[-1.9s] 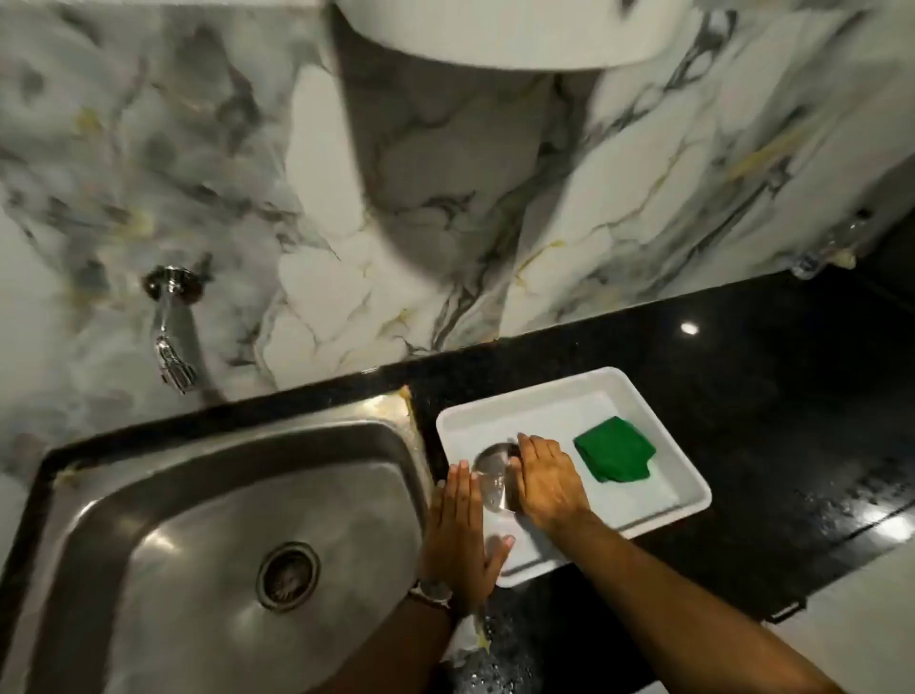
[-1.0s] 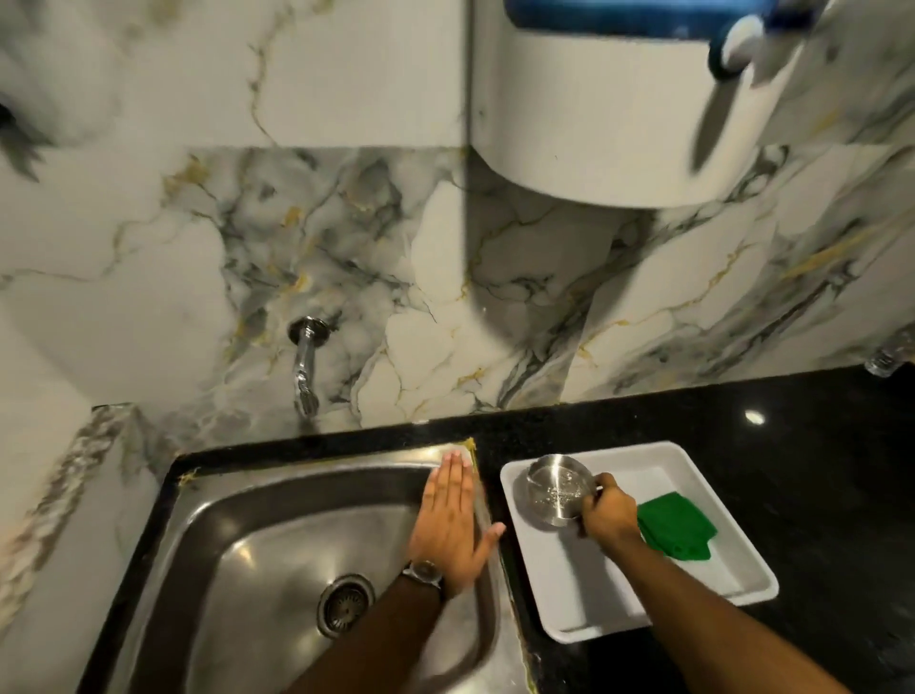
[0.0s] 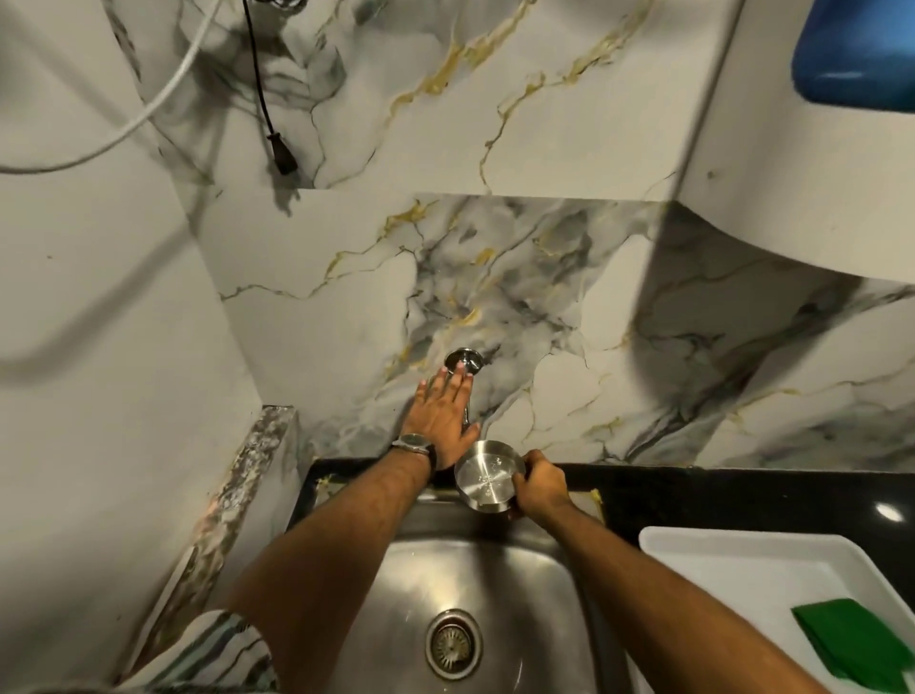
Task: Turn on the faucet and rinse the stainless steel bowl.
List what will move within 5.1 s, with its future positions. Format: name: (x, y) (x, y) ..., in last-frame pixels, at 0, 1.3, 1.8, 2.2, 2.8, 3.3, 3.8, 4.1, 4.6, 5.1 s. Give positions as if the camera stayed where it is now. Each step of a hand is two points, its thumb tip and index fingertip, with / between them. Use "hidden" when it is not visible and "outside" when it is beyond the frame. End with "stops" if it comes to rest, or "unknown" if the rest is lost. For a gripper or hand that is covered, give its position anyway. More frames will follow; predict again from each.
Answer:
stainless steel bowl: (489, 477) (472, 489) (464, 493) (461, 502) (460, 496) (483, 519) (500, 522) (512, 500) (523, 497) (512, 497)
right hand: (518, 474)/(520, 472) (502, 484)/(500, 477) (494, 483)/(493, 484) (492, 488)/(490, 492) (493, 484)/(487, 487) (514, 513)/(513, 518) (532, 521)/(530, 517) (543, 506)/(539, 497) (554, 504)/(552, 492) (546, 507)/(547, 491)

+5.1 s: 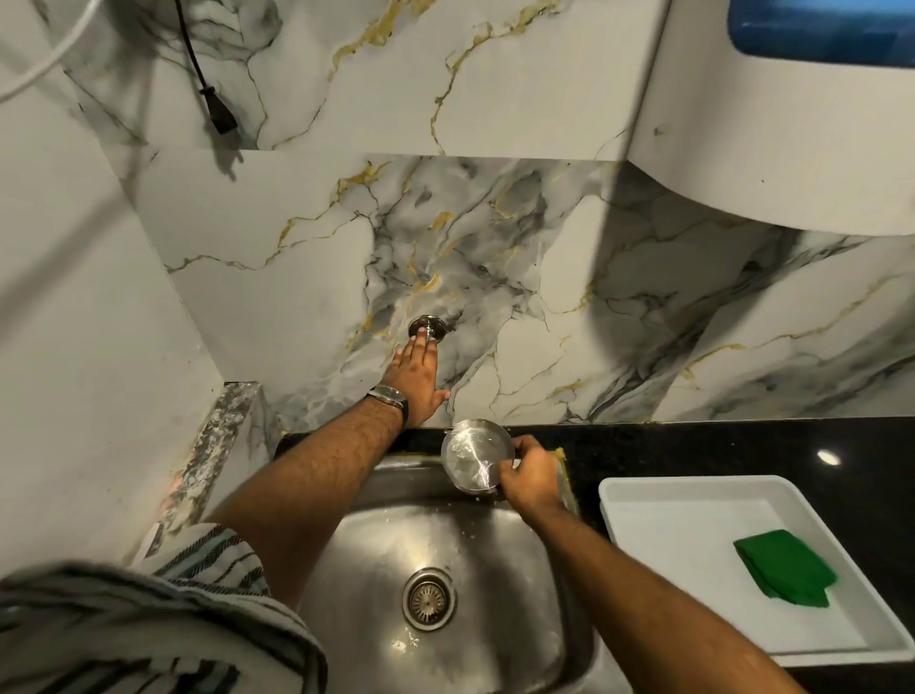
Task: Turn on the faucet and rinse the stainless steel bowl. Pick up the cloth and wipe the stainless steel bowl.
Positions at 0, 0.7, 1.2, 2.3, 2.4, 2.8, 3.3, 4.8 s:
stainless steel bowl: (478, 456) (478, 427) (472, 434) (541, 461) (549, 466) (560, 482) (531, 478) (521, 489)
green cloth: (785, 568) (785, 568) (785, 568) (785, 568) (785, 568) (784, 555) (786, 542) (499, 527)
left hand: (448, 390)/(429, 335) (449, 391)/(431, 337) (448, 391)/(432, 336) (526, 471)/(526, 474) (535, 476)/(533, 478) (543, 482)/(546, 489) (513, 464)/(514, 481) (511, 476)/(485, 514)
right hand: (509, 463)/(511, 448) (504, 428)/(504, 419) (505, 456)/(496, 420) (621, 455)/(630, 462) (682, 483)/(696, 478) (776, 564)/(810, 536) (814, 537)/(810, 558) (516, 560)/(498, 543)

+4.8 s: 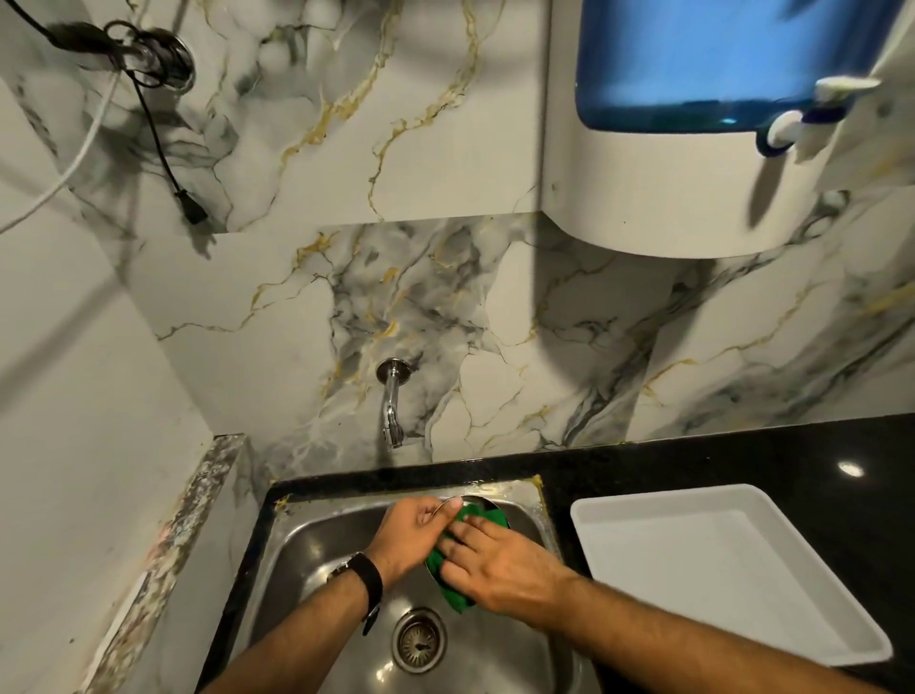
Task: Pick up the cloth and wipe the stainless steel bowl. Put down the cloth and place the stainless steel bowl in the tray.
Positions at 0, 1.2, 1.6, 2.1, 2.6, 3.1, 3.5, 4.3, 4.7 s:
stainless steel bowl: (472, 509) (469, 566) (452, 544) (466, 536) (462, 530) (459, 498) (465, 486) (416, 480) (401, 507)
green cloth: (460, 551) (474, 630) (516, 538) (502, 564) (489, 512) (477, 559) (522, 475) (494, 552) (609, 579)
left hand: (460, 498)/(440, 537) (457, 543)/(444, 559) (436, 537)/(446, 521) (452, 531)/(461, 507) (452, 524)/(459, 515) (457, 501)/(440, 475) (451, 479)/(445, 463) (419, 490)/(409, 477) (408, 528)/(401, 515)
right hand: (464, 576)/(450, 563) (497, 631)/(468, 611) (533, 543)/(528, 508) (505, 576)/(487, 539) (502, 549)/(493, 485) (485, 576)/(468, 541) (514, 508)/(521, 455) (497, 566)/(478, 542) (626, 603)/(601, 581)

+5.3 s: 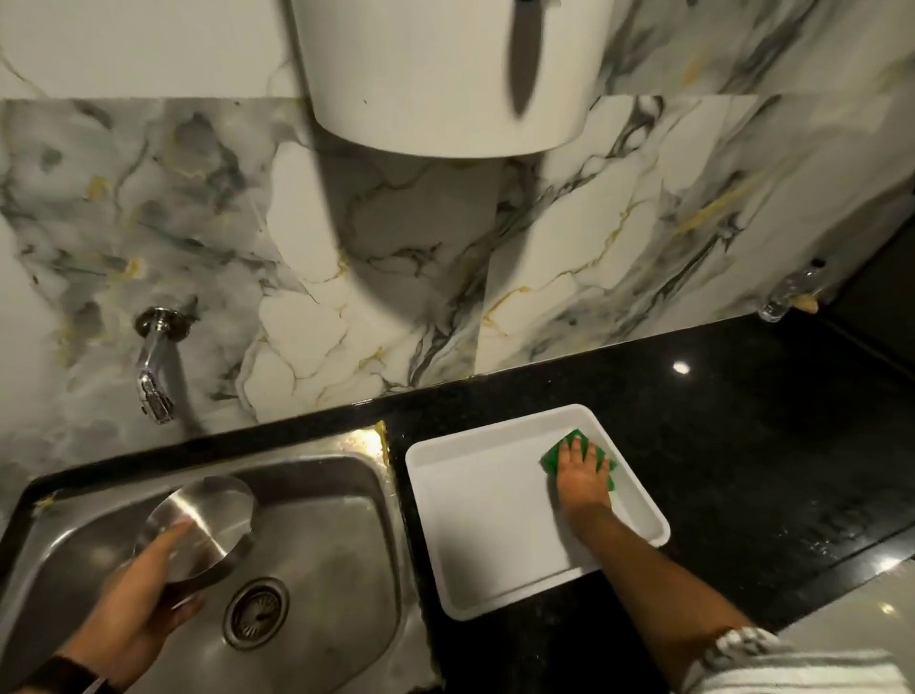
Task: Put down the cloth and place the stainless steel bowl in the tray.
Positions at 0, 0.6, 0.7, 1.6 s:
stainless steel bowl: (200, 532) (264, 513) (258, 512) (415, 504)
green cloth: (576, 459) (578, 490) (579, 494) (584, 488)
left hand: (196, 525)/(196, 523) (182, 496)/(259, 500) (173, 493)/(253, 497) (379, 470)/(373, 486)
right hand: (591, 459)/(611, 432) (534, 492)/(573, 468) (534, 494)/(576, 474) (543, 500)/(559, 480)

